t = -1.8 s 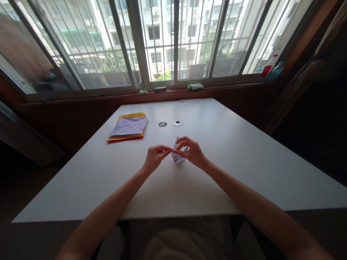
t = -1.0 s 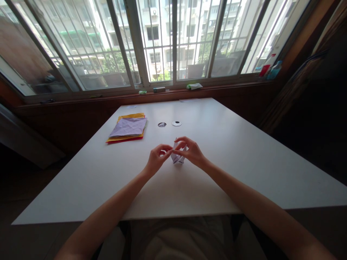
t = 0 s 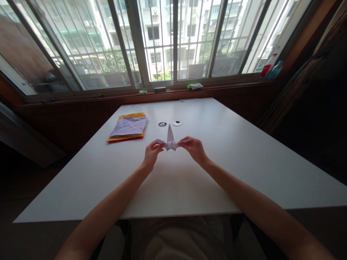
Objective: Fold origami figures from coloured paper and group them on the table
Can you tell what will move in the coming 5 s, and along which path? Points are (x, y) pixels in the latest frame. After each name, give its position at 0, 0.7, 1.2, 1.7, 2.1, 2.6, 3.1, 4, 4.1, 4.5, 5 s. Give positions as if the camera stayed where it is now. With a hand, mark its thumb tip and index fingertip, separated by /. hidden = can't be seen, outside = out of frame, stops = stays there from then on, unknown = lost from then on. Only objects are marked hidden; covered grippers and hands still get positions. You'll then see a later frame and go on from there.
pale lilac paper crane: (171, 144) (171, 141) (171, 145) (172, 149) (176, 153) (175, 154) (175, 153) (176, 153) (177, 153) (177, 153) (177, 149)
left hand: (165, 144)/(164, 144) (164, 143)/(163, 143) (165, 145)/(165, 144) (169, 150)/(168, 149) (174, 155)/(173, 153) (172, 153)/(172, 152) (173, 152)/(173, 152) (171, 153)/(173, 150) (172, 153)/(173, 150) (174, 154)/(172, 153) (172, 150)/(172, 148)
right hand: (178, 144)/(179, 143) (179, 142)/(180, 142) (179, 143)/(180, 139) (186, 136)/(179, 141) (186, 136)/(177, 140) (182, 144)/(179, 143) (184, 145)/(179, 145) (181, 147)/(183, 150) (181, 147)/(183, 150) (180, 147)/(184, 150) (182, 143)/(182, 145)

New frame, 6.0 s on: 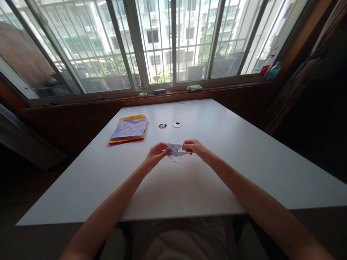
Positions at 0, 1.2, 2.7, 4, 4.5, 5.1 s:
pale lilac paper crane: (175, 151) (173, 149) (169, 146) (169, 145) (172, 148) (172, 148)
left hand: (171, 151)/(170, 149) (168, 148)/(167, 146) (164, 146)/(164, 145) (165, 146)/(164, 144) (167, 148)/(166, 147) (168, 150)/(167, 148)
right hand: (183, 146)/(185, 150) (181, 146)/(185, 150) (175, 151)/(173, 151) (177, 150)/(176, 150) (180, 150)/(177, 151) (180, 151)/(179, 153)

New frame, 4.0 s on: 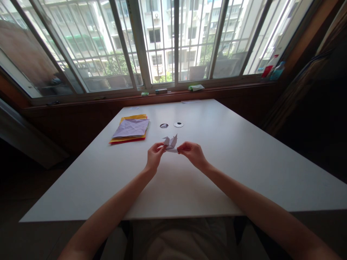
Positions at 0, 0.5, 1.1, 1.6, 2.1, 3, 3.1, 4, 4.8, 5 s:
pale lilac paper crane: (171, 145) (174, 148) (174, 149) (174, 149) (173, 151) (173, 152) (174, 153) (174, 147) (187, 135) (215, 122)
right hand: (178, 151)/(178, 150) (182, 150)/(178, 152) (182, 151)/(180, 153) (182, 150)/(179, 151) (183, 143)/(182, 142) (178, 150)/(178, 144) (178, 150)/(178, 147) (180, 147)/(180, 146) (193, 136)/(193, 136) (219, 124)/(220, 124)

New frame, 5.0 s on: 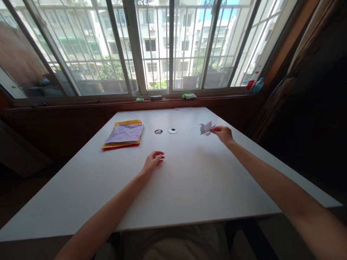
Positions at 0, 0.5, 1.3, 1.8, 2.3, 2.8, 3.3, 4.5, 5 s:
pale lilac paper crane: (207, 129) (232, 131) stops
purple paper sheet: (125, 134) (125, 134) (124, 133) (124, 132) (150, 147) (170, 165) (170, 159) (173, 163) (172, 172)
left hand: (163, 155)/(164, 154) (164, 156)/(166, 155) (136, 140)/(132, 133) (132, 136)/(134, 134) (164, 158)/(165, 155) (167, 166)/(169, 157) (159, 155)/(158, 151) (151, 160)/(158, 160) (166, 164)/(170, 162)
right hand: (210, 131)/(211, 131) (235, 131)/(236, 131) (208, 134)/(207, 129) (197, 139)/(194, 135) (186, 148)/(184, 137) (181, 161)/(175, 151) (183, 154)/(189, 140) (190, 150)/(186, 154) (183, 160)/(179, 153)

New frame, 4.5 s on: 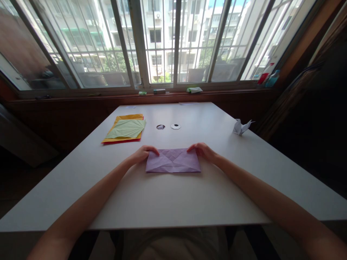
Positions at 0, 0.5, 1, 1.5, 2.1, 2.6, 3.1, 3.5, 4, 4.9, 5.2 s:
purple paper sheet: (173, 161) (172, 171) (169, 168) (170, 169) (167, 171) (164, 166) (176, 164) (178, 166) (170, 166) (169, 161) (167, 159)
left hand: (150, 156)/(158, 156) (167, 161)/(171, 159) (168, 163)/(173, 158) (168, 162)/(174, 160) (167, 160)/(171, 153) (162, 156)/(162, 152) (165, 161)/(169, 163) (170, 167)/(175, 163) (166, 163)/(169, 161) (166, 159)/(170, 152) (167, 159)/(165, 154)
right hand: (193, 147)/(188, 152) (184, 157)/(181, 150) (182, 164)/(177, 166) (179, 164)/(176, 162) (181, 159)/(182, 160) (192, 141)/(186, 146) (184, 152)/(183, 147) (186, 156)/(187, 143) (183, 163)/(177, 165) (180, 161)/(175, 154) (182, 157)/(179, 153)

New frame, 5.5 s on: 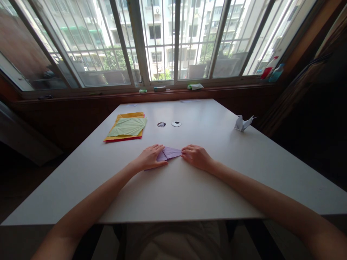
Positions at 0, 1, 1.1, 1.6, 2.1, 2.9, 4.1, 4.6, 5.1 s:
purple paper sheet: (168, 155) (167, 150) (166, 149) (168, 153) (166, 153) (168, 160) (164, 164) stops
left hand: (167, 164)/(166, 148) (159, 152)/(167, 144) (161, 150)/(167, 142) (162, 150)/(169, 141) (161, 145)/(163, 140) (164, 148)/(167, 141) (161, 145)/(161, 148) stops
right hand: (183, 156)/(181, 155) (177, 159)/(175, 145) (173, 156)/(172, 144) (172, 154)/(170, 149) (174, 150)/(173, 143) (180, 156)/(169, 149) (176, 157)/(170, 157) stops

